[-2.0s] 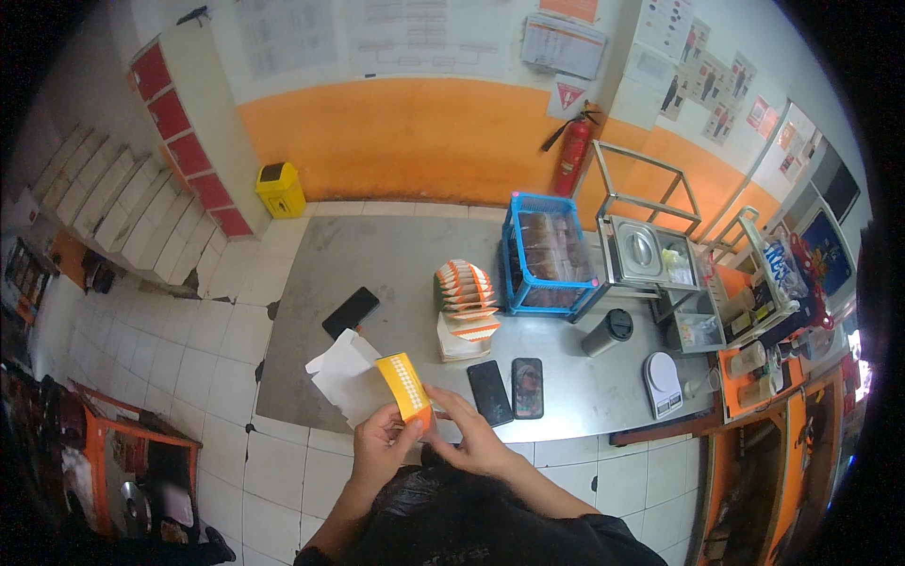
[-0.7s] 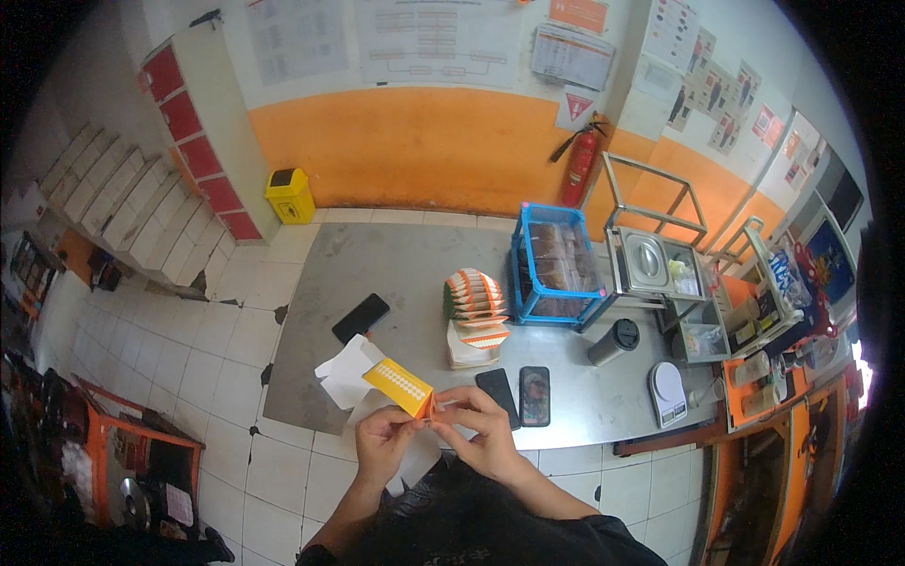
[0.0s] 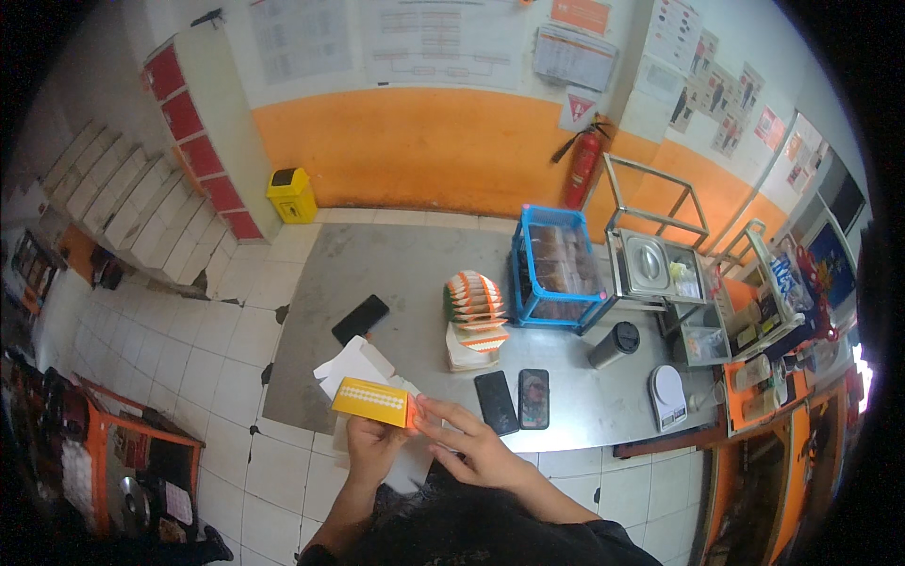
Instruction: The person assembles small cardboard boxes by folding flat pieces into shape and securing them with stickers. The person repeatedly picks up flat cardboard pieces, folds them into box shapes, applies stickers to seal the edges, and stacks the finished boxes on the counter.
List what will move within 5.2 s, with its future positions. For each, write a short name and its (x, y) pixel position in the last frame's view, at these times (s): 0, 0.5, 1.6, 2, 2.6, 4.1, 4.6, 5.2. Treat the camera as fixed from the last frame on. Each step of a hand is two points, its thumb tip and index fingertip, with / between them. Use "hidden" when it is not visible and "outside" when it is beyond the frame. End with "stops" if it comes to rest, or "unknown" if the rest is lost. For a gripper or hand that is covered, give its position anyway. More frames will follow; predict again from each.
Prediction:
printed cardboard burger box: (387, 422) (409, 408) (416, 419) (417, 415) (421, 430) (387, 422) (383, 404) (377, 402)
left hand: (418, 424)/(409, 404) (452, 434)/(442, 408) (441, 430)/(437, 421) (437, 429)/(436, 413) (449, 456)/(453, 454) (417, 414)/(417, 401) (402, 410)/(403, 413) (430, 426)/(440, 421)
right hand: (432, 448)/(418, 420) (459, 410)/(454, 386) (448, 424)/(443, 422) (447, 436)/(445, 428) (458, 432)/(465, 412) (451, 435)/(447, 417) (447, 429)/(446, 418) (443, 430)/(444, 415)

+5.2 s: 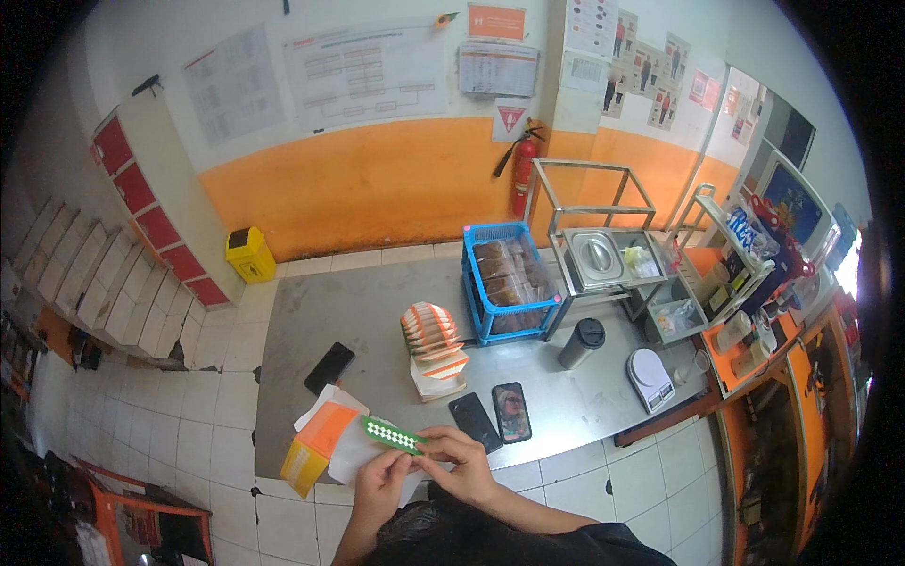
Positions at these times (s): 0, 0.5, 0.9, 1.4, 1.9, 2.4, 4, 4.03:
printed cardboard burger box: (351, 444) (352, 451) (349, 448) (358, 438) (371, 385) (386, 444) (395, 456) (396, 455)
left hand: (407, 458)/(416, 452) (411, 463)/(414, 453) (407, 462)/(409, 452) (420, 466)/(413, 445) (413, 469)/(411, 454) (391, 453)/(383, 442) (402, 462)/(400, 447) (403, 460)/(400, 444)
right hand: (418, 460)/(416, 447) (422, 455)/(416, 449) (418, 464)/(412, 455) (420, 454)/(413, 442) (427, 449)/(434, 405) (419, 464)/(410, 442) (429, 465)/(423, 457) (429, 468)/(423, 458)

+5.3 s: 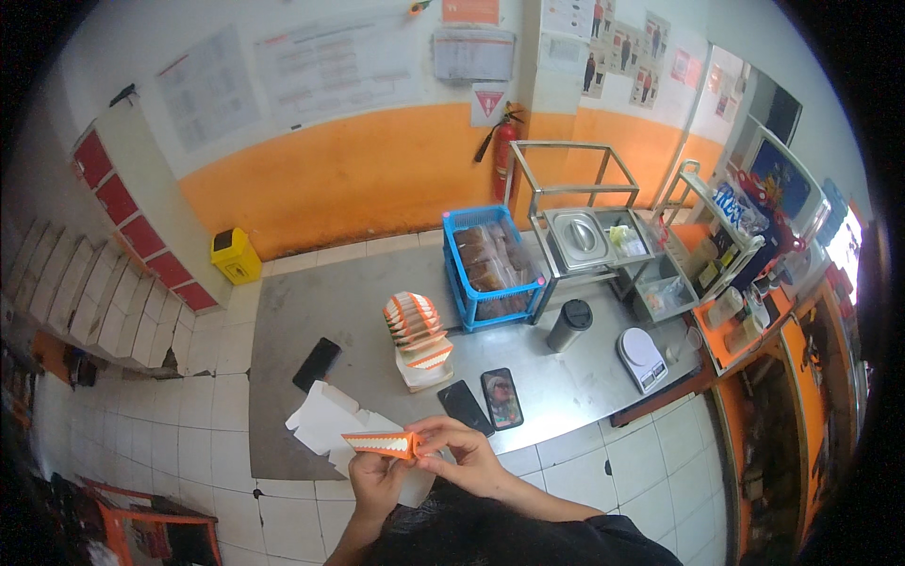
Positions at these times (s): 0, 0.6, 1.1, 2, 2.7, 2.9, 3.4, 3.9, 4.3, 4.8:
printed cardboard burger box: (394, 453) (434, 459) (439, 476) (466, 425) (424, 376) (420, 376) (398, 379) stops
printed cardboard burger box: (337, 423) (337, 423) (337, 423) (337, 423) (337, 423) (337, 423) (337, 423) (348, 430) (373, 425) (368, 441)
left hand: (408, 456)/(405, 443) (416, 453)/(417, 435) (428, 461)/(425, 454) (409, 418)/(402, 405) (391, 407)/(380, 389) (400, 399)/(375, 377) (385, 401)/(351, 383) (393, 480)/(380, 458) (411, 476)/(405, 460) (364, 452)/(369, 448)
right hand: (420, 465)/(417, 458) (442, 426)/(434, 413) (462, 440)/(464, 455) (488, 423)/(487, 420) (434, 380)/(433, 362) (428, 382)/(426, 363) (440, 382)/(443, 353) (454, 441)/(449, 434) (411, 457)/(399, 435) (431, 475)/(401, 446)

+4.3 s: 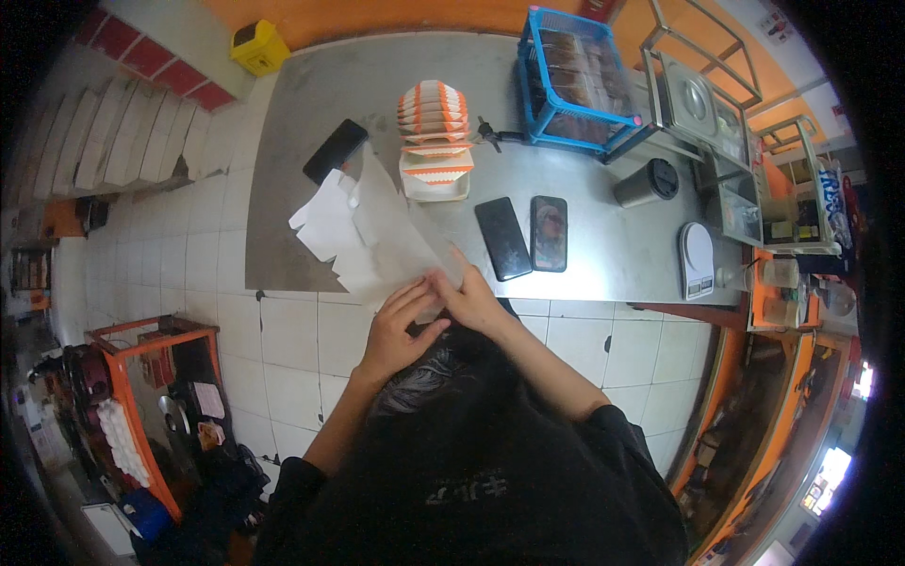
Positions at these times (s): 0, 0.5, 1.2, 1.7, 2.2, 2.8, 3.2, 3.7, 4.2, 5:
printed cardboard burger box: (396, 241) (381, 268) (355, 302) (366, 329) (452, 288) (405, 269) (389, 264) (382, 283) (369, 284) (365, 209)
left hand: (427, 306)/(424, 283) (376, 268)/(383, 262) (409, 320)/(406, 299) (403, 328)/(403, 311) (437, 296)/(439, 284) (444, 283)/(451, 274) (437, 281)/(442, 273) (436, 283)/(434, 272) (428, 276)/(426, 261) (414, 282)/(417, 270)
right hand: (432, 280)/(423, 249) (454, 314)/(426, 271) (463, 291)/(460, 277) (453, 307)/(450, 290) (479, 275)/(474, 243) (463, 271)/(460, 267) (457, 273)/(456, 271) (451, 278)/(445, 273) (441, 289)/(431, 283) (444, 294)/(455, 224)

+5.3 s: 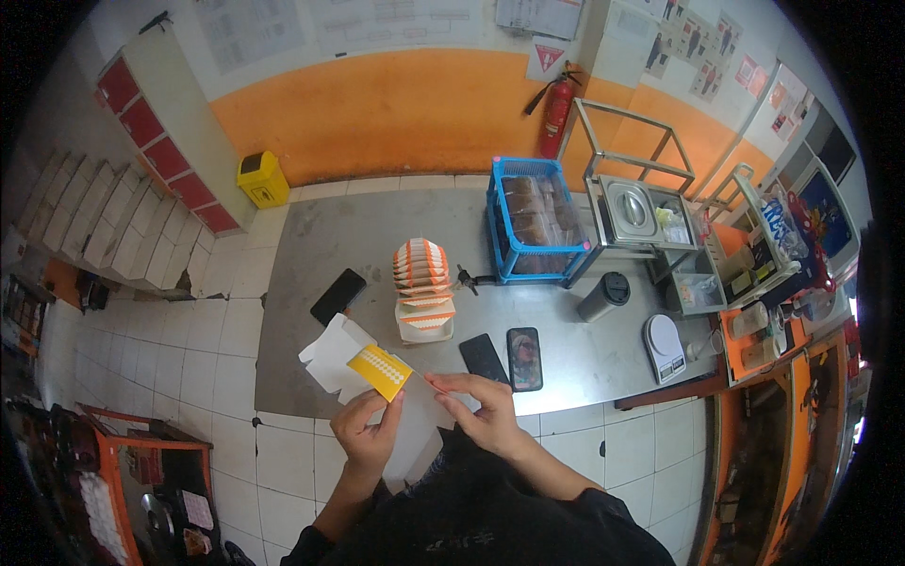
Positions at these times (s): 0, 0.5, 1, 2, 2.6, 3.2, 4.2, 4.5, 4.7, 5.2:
printed cardboard burger box: (396, 396) (404, 384) (397, 393) (396, 382) (403, 385) (397, 390) (360, 378) (357, 375) stops
left hand: (399, 395)/(393, 388) (418, 399)/(415, 391) (422, 406)/(413, 384) (421, 395)/(420, 379) (429, 414)/(423, 382) (410, 392)/(416, 391) (407, 399)/(404, 381) (419, 405)/(409, 380) (420, 405)/(409, 378) (410, 406)/(400, 388)
right hand: (441, 403)/(432, 381) (438, 398)/(435, 388) (437, 410)/(432, 399) (432, 395)/(433, 386) (435, 408)/(439, 401) (429, 431)/(432, 375) (428, 411)/(429, 391) (430, 409)/(430, 394) (438, 398)/(435, 393) (427, 411)/(423, 406)

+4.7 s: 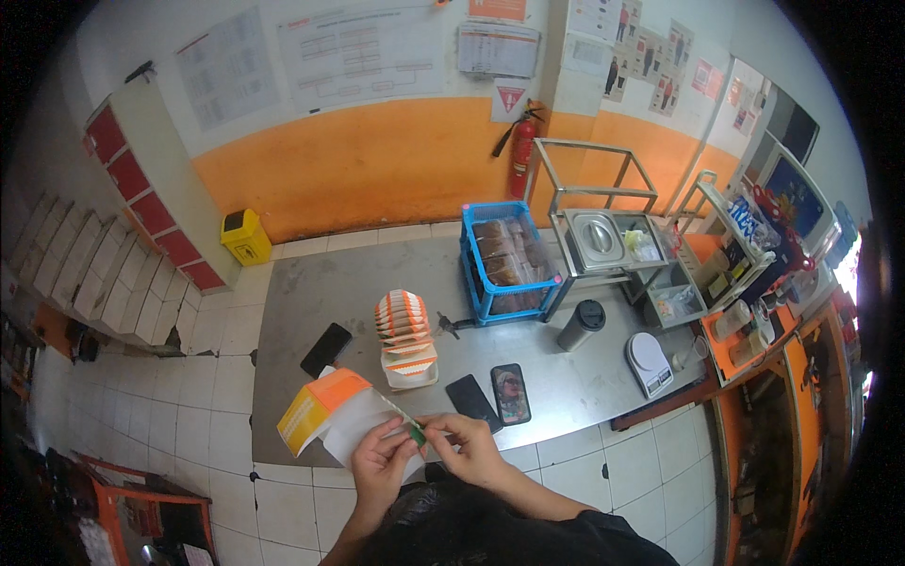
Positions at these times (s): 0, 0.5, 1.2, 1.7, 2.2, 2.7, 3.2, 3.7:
printed cardboard burger box: (349, 419) (343, 418) (342, 421) (385, 430) (388, 443) (393, 443) (393, 448) (440, 446)
left hand: (411, 444)/(399, 420) (401, 446)/(391, 430) (401, 449)/(388, 425) (400, 448)/(393, 433) (396, 444)/(392, 444) (401, 450)/(400, 444) (403, 450)/(398, 434) (414, 442)/(411, 420)
right hand: (427, 436)/(424, 432) (417, 448)/(413, 445) (412, 440)/(411, 432) (416, 457)/(406, 416) (420, 446)/(417, 439) (427, 448)/(426, 440) (418, 464)/(420, 455) (444, 424)/(435, 407)

